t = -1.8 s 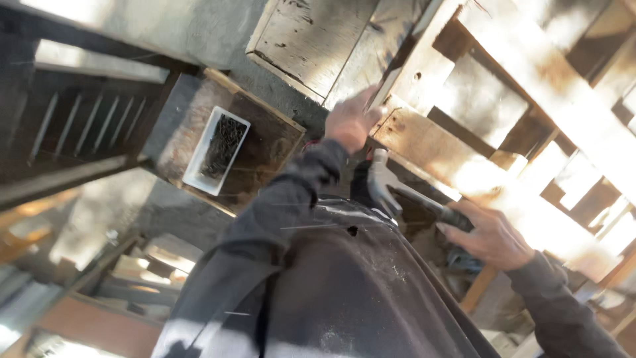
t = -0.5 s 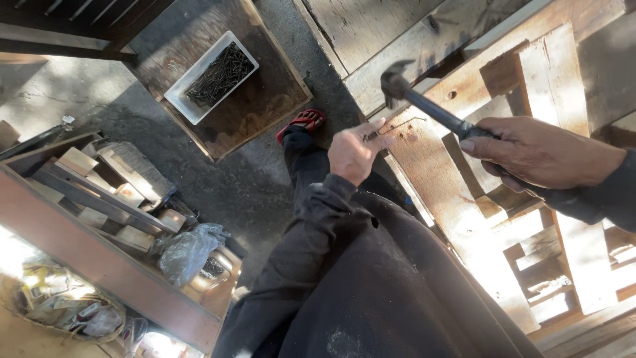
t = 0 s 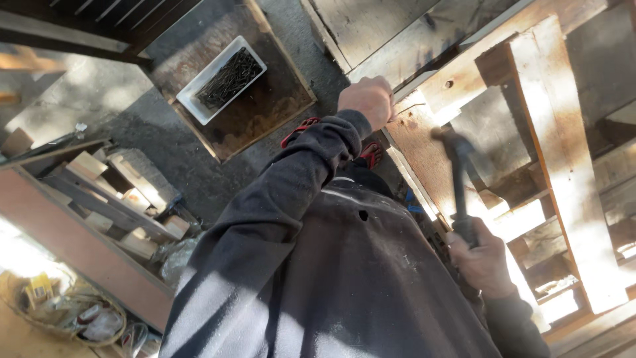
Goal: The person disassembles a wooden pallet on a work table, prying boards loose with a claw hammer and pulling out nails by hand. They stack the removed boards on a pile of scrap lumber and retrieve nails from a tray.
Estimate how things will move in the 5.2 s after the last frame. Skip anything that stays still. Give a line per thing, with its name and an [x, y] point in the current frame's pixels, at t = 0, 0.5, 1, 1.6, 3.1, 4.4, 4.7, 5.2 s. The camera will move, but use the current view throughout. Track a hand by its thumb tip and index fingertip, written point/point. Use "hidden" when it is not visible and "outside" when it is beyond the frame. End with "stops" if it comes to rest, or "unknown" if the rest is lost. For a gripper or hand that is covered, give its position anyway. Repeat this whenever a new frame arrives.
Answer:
claw hammer: [459, 184] [403, 178] [401, 186] [421, 176] [630, 288] [424, 218] [418, 279] [417, 326]
left hand: [393, 106]/[386, 106] [401, 112]/[389, 110] [402, 112]/[392, 110] [394, 103]/[380, 105] [383, 64]/[372, 66] [380, 68]/[378, 76] [453, 163]/[450, 161] [446, 269]/[448, 232]
right hand: [447, 233]/[453, 218] [426, 222]/[432, 200] [412, 231]/[421, 211] [404, 206]/[403, 208] outside/[635, 307] [405, 246]/[395, 249] [396, 288]/[384, 287] [395, 331]/[391, 333]

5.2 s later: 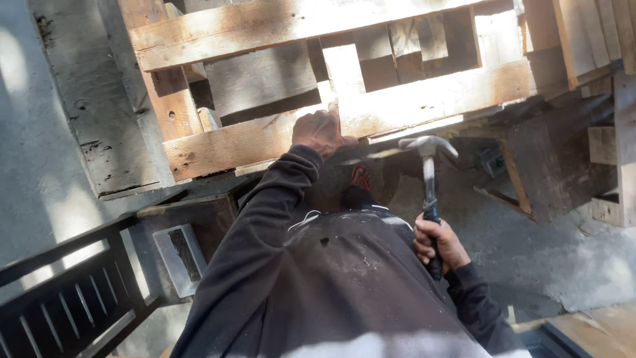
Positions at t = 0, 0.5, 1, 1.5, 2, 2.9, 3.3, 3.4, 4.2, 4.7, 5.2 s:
claw hammer: [429, 194] [417, 157] [386, 137] [391, 145] [394, 141] [414, 137] [416, 176] [414, 177] [333, 202] [454, 159] [497, 176]
left hand: [359, 145]/[328, 126] [351, 142]/[331, 126] [348, 148]/[325, 131] [349, 148]/[325, 126] [354, 149]/[328, 135] [354, 149]/[326, 105] [352, 146]/[329, 117] [342, 146]/[329, 113] [318, 119]/[321, 115] [313, 109]/[319, 100] [318, 90]/[315, 83]
right hand: [419, 222]/[422, 226] [405, 173]/[408, 165] [375, 145]/[378, 153] [386, 147]/[389, 157] [391, 146]/[382, 141] [399, 152]/[402, 148] [416, 195]/[403, 189] [415, 198]/[403, 194] [353, 227]/[359, 208] [435, 199]/[442, 200] [470, 154]/[474, 160]

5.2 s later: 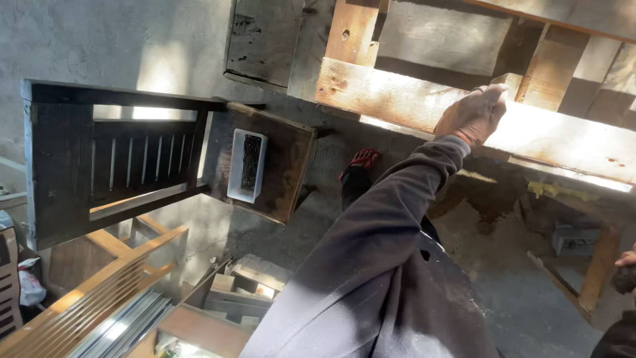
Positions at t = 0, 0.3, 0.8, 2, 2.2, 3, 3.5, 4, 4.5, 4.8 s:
claw hammer: [624, 278] outside [561, 206] [535, 224] [548, 222] outside outside outside [551, 194] [593, 135]
few dark nails: [479, 119] [481, 120] [485, 123] [515, 146] [520, 150] hidden hidden hidden hidden hidden
left hand: [511, 93]/[506, 83] [509, 85]/[501, 87] [508, 106]/[508, 103] [536, 155]/[537, 151] [536, 163]/[543, 157] [536, 95]/[534, 90] [532, 99]/[536, 91] [532, 100]/[535, 89] [516, 83]/[522, 74] [504, 66]/[502, 74]
right hand: [607, 240]/[605, 248] outside [520, 235]/[516, 240] [496, 245]/[493, 250] [502, 251]/[496, 256] outside/[616, 308] outside outside [533, 229]/[526, 238] [599, 182]/[622, 175]

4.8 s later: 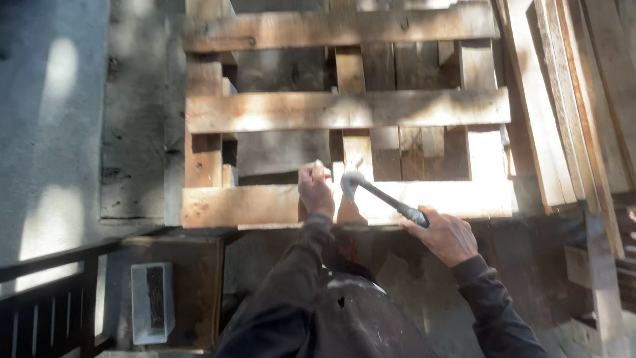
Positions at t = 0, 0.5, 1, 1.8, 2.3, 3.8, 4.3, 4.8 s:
claw hammer: [383, 196] [380, 194] [380, 194] [375, 184] [368, 194] [487, 156] [499, 112] [436, 78]
pale wooden board: [348, 109] [352, 92] [371, 76] [572, 71] stops
cracked brown wooden board: [338, 28] [338, 28] [338, 28] [338, 28] [338, 28] [346, 92] [355, 86] [337, 96]
left hand: [317, 162]/[320, 167] [335, 138]/[319, 112] [326, 138]/[325, 91] [327, 171]/[317, 189] [341, 164]/[329, 176] [375, 95]/[379, 73] [390, 79]/[371, 78] [385, 62]/[380, 63]
right hand: [405, 225]/[419, 215] [401, 211]/[411, 191] [388, 146]/[385, 98] [404, 192]/[398, 184] [392, 206]/[382, 199] [480, 187]/[469, 174] [482, 158]/[483, 144] [419, 114]/[425, 111]

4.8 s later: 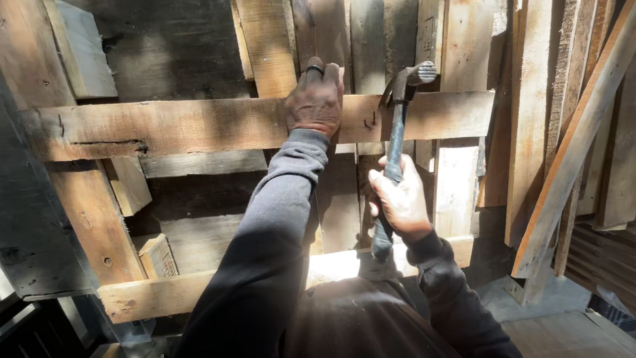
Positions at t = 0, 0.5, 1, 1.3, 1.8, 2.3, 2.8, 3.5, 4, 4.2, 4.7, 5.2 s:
claw hammer: [396, 144] [382, 143] [383, 143] [417, 136] [434, 127] [397, 160] [431, 186] [553, 274] [447, 166] [421, 156] [409, 136] [388, 150]
cracked brown wooden board: [273, 122] [266, 116] [264, 116] [264, 117] [262, 115] [261, 115] [264, 112] [264, 111] [261, 111] [258, 112] stops
left hand: [337, 74]/[329, 75] [338, 68]/[336, 68] [335, 62]/[336, 64] [334, 61]/[334, 61] [334, 61]/[328, 68] [329, 65]/[329, 60] [329, 60]/[328, 59] [338, 59]/[333, 60] [332, 59]/[332, 58] [338, 57]/[333, 60] [339, 59]/[335, 60] [334, 55]/[335, 55]
right hand: [373, 175]/[382, 165] [364, 172]/[374, 164] [373, 172]/[382, 167] [430, 173]/[433, 162] [451, 164]/[444, 155] [414, 189]/[420, 181] [400, 222]/[406, 208] [449, 224]/[455, 208] [431, 207]/[426, 198] [416, 190]/[421, 185] [398, 170]/[407, 161] [386, 174]/[391, 171]

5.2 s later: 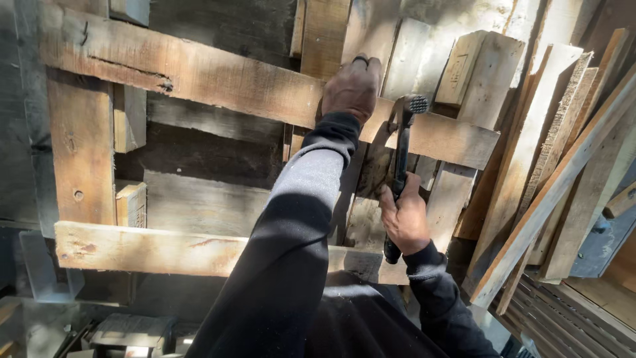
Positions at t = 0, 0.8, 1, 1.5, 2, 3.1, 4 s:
claw hammer: [401, 164] [449, 179] [452, 168] [425, 159] [404, 176] [451, 175] [416, 175]
cracked brown wooden board: [278, 94] [279, 93] [279, 93] [275, 92] [276, 97] [291, 88] [285, 91]
left hand: [372, 66]/[372, 66] [378, 72]/[373, 69] [377, 71]/[373, 71] [385, 67]/[377, 64] [376, 66]/[375, 65] [371, 42]/[365, 36] [369, 54]/[365, 50]
right hand: [389, 186]/[392, 185] [437, 196]/[435, 191] [441, 203]/[442, 193] [425, 194]/[429, 186] [421, 212]/[427, 195] [448, 185]/[437, 166] [430, 223]/[434, 218]

